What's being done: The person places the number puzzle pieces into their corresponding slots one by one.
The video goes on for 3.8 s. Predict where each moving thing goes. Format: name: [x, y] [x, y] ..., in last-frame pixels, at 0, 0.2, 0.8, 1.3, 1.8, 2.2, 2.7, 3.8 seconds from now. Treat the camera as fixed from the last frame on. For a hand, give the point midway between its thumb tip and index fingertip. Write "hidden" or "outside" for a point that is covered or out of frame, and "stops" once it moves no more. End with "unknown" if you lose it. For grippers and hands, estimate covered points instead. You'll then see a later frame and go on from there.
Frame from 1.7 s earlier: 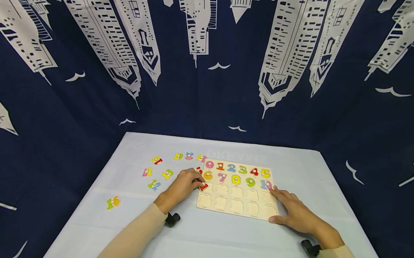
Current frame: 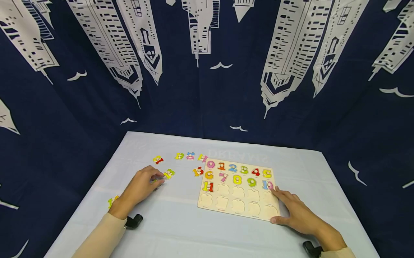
green and blue number 12 piece: [156, 185] [156, 185] [157, 184] [175, 182] [201, 185] [220, 189] [225, 189] [224, 189]
left hand: [169, 180] [163, 183] [163, 184] [181, 181] [206, 185] [225, 189] [230, 189] [195, 175]

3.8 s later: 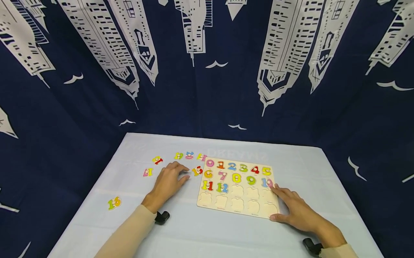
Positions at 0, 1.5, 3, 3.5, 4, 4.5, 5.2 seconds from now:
yellow and green number 13 piece: hidden [189, 175] [238, 191] stops
left hand: [193, 174] [194, 175] [244, 189] [244, 188] [244, 188] [243, 190] [213, 163]

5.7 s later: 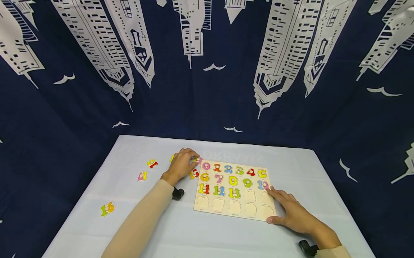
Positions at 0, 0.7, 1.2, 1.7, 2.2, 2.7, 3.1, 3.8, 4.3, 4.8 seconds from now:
pink and yellow number 14 piece: [198, 161] [196, 158] [210, 167] [235, 190] [249, 195] stops
left hand: [203, 160] [202, 157] [215, 167] [240, 189] [253, 194] [256, 196] [256, 195] [257, 195] [249, 187] [215, 171]

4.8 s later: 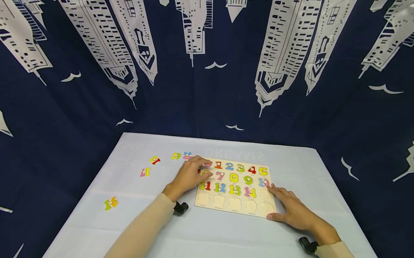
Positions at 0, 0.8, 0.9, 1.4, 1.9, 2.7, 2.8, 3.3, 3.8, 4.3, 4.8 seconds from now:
orange and red number 15 piece: [196, 170] [196, 170] [196, 170] [208, 170] [240, 183] [266, 196] stops
left hand: [216, 169] [202, 169] [202, 169] [213, 169] [247, 182] [271, 194] [272, 194] [271, 194] [245, 184] [185, 185] [128, 200]

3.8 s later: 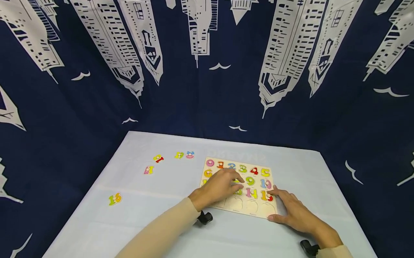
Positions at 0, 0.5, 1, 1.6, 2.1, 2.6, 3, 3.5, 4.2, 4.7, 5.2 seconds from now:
green and orange number 16 piece: [115, 199] [115, 199] [115, 199] [117, 198] [141, 194] [181, 194] [202, 198] [206, 200] stops
left hand: [247, 184] [187, 184] [131, 197] [123, 200] [148, 194] [188, 195] [209, 198] [212, 200] [209, 198] [174, 175] [153, 170]

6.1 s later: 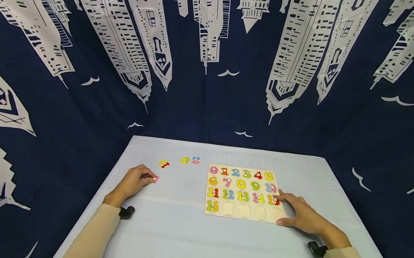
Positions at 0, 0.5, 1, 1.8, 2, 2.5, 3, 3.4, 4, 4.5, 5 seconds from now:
yellow and pink number 17 piece: [154, 179] [165, 182] [190, 191] [225, 209] stops
red and yellow number 18 piece: [164, 164] [164, 164] [164, 164] [164, 164] [164, 164] [164, 164] [164, 164] [164, 164] [165, 163] [173, 163] [207, 177]
left hand: [160, 178] [171, 182] [197, 191] [231, 208] [231, 208] [234, 207] [224, 191] [190, 168] [170, 163] [178, 162] [211, 176]

